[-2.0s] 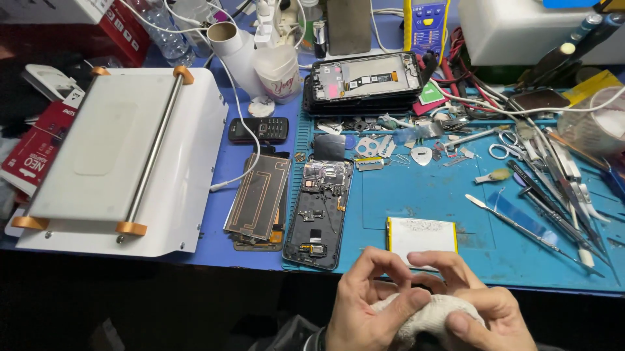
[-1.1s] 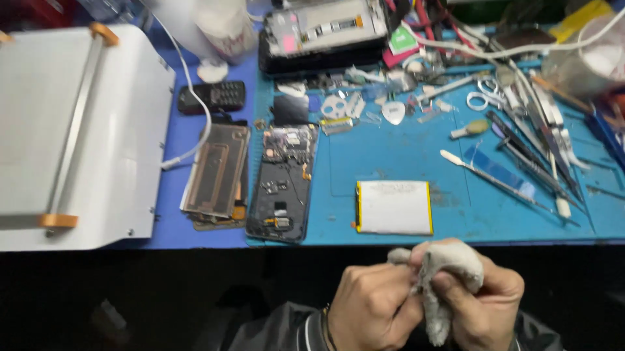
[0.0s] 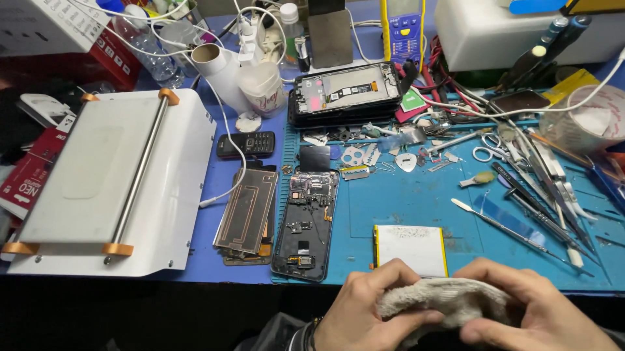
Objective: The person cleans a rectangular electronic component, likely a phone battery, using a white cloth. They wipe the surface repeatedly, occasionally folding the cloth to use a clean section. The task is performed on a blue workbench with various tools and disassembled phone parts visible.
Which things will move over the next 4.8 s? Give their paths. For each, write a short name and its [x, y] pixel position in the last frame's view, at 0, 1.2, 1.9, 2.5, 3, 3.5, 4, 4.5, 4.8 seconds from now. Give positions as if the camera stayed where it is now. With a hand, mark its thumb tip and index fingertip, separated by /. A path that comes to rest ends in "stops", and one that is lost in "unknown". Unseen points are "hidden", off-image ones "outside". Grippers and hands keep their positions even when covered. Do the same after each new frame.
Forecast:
white cleaning cloth: [444, 302] [436, 281] [449, 281] [475, 285] [517, 274] [478, 254] [467, 255] [460, 255] [451, 253]
left hand: [432, 321]/[418, 301] [431, 283]/[418, 235] [428, 289]/[430, 275] [442, 302]/[442, 300] [422, 294]/[429, 274] [417, 280]/[426, 259] [409, 270]/[422, 253] stops
right hand: [467, 335]/[450, 297] [464, 276]/[430, 249] [464, 291]/[451, 259] [449, 290]/[446, 277] [573, 259]/[502, 246] [479, 269]/[453, 244] [485, 267]/[449, 247] [466, 266]/[441, 242] [460, 267]/[428, 243]

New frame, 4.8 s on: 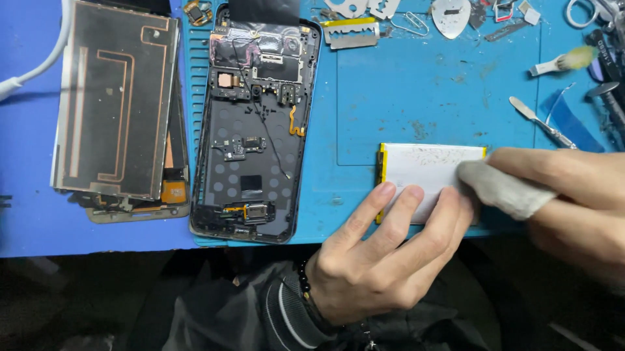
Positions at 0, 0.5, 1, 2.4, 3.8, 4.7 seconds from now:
white cleaning cloth: [505, 189] [506, 186] [469, 183] [512, 178] [449, 176] [449, 166]
left hand: [445, 216]/[468, 193] [442, 209]/[463, 193] [443, 220]/[465, 199] [454, 210]/[471, 195] [448, 224]/[459, 216] [444, 221]/[451, 223]
right hand: [511, 209]/[468, 171] [516, 213]/[471, 176] [478, 202]/[439, 175] [501, 205]/[471, 167] [462, 203]/[418, 169] [464, 193]/[421, 154]

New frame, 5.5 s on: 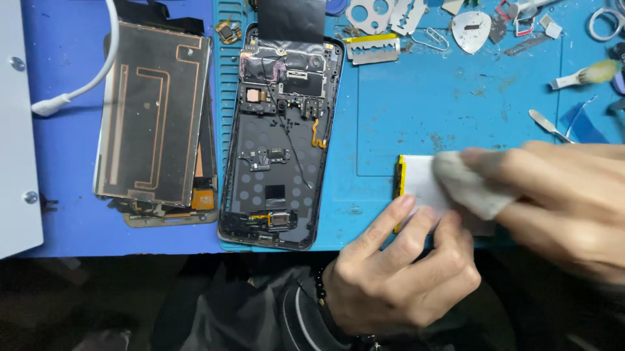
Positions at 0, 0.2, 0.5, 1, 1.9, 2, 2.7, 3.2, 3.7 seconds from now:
white cleaning cloth: [472, 185] [504, 190] [486, 185] [468, 183] [481, 180] [453, 185] [508, 189] [480, 187] [604, 220]
left hand: [457, 226]/[465, 235] [455, 229]/[463, 232] [455, 230]/[466, 233] [457, 231]/[466, 234] [455, 232]/[462, 237] [456, 236]/[461, 237] [457, 234]/[465, 237] [458, 233]/[465, 236] [461, 241]/[464, 244]
right hand: [488, 214]/[442, 177] [518, 217]/[470, 174] [497, 210]/[450, 175] [484, 213]/[441, 170] [510, 197]/[468, 168] [461, 201]/[424, 171] [504, 208]/[468, 171] [491, 211]/[447, 172] [580, 195]/[557, 207]

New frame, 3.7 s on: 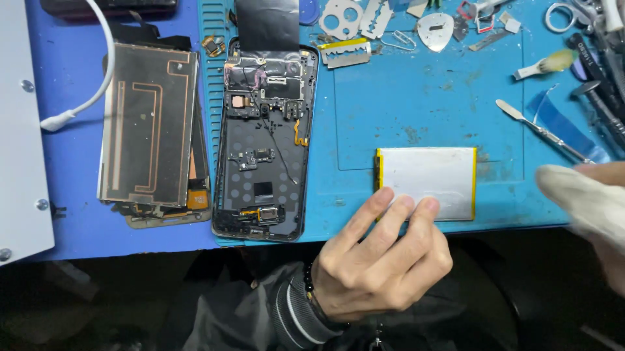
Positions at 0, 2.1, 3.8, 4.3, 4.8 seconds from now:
white cleaning cloth: [586, 203] [492, 327] [420, 235] [499, 252] [465, 277]
left hand: [432, 224]/[433, 227] [493, 338]/[489, 330] [414, 252]/[417, 231] [510, 301]/[505, 260] [466, 316]/[471, 279]

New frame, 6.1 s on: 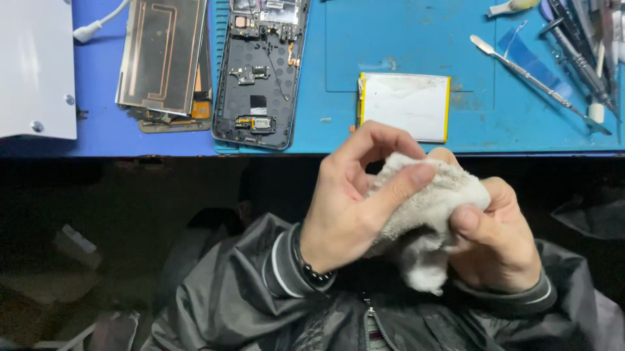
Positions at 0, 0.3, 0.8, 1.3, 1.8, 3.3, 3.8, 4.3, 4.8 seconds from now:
white cleaning cloth: [428, 210] [478, 197] [502, 133] [413, 113] [405, 122] [436, 104] [421, 107] [387, 102] [384, 94]
left hand: [427, 181]/[418, 159] [449, 223]/[458, 190] [437, 189]/[441, 175] [406, 149]/[419, 123] [404, 153]/[413, 129] [409, 145]/[419, 120] [407, 145]/[417, 120] [402, 154]/[411, 130] [396, 156]/[403, 139]
right hand: [462, 212]/[443, 209] [494, 219]/[470, 200] [500, 157]/[489, 138] [448, 130]/[422, 116] [446, 144]/[424, 127] [456, 124]/[433, 111] [447, 128]/[431, 110] [423, 120]/[393, 101] [410, 119]/[378, 100]

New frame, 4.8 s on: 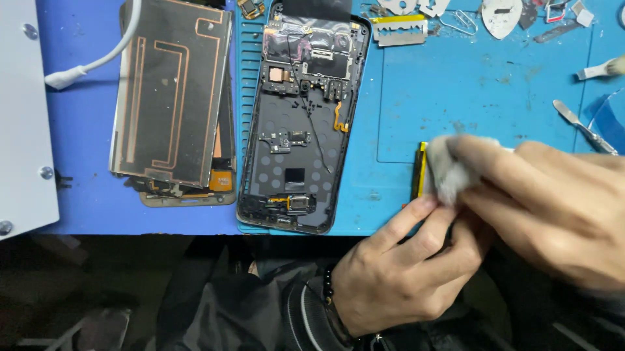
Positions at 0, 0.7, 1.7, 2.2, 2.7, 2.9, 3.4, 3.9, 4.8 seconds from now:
white cleaning cloth: [451, 168] [442, 156] [494, 173] [543, 180] [600, 182] [544, 189] [498, 175] [500, 177] [532, 177]
left hand: [461, 246]/[472, 228] [469, 246]/[492, 217] [475, 241]/[503, 214] [477, 238]/[506, 215] [476, 236]/[508, 211] [483, 244]/[508, 220] [488, 248]/[511, 216] [488, 245]/[510, 216] [488, 241]/[509, 216]
right hand: [483, 205]/[444, 176] [486, 190]/[464, 171] [524, 202]/[505, 190] [554, 221]/[545, 195] [583, 205]/[562, 160] [565, 219]/[537, 199] [537, 215]/[515, 187] [542, 215]/[521, 184] [540, 206]/[520, 185]

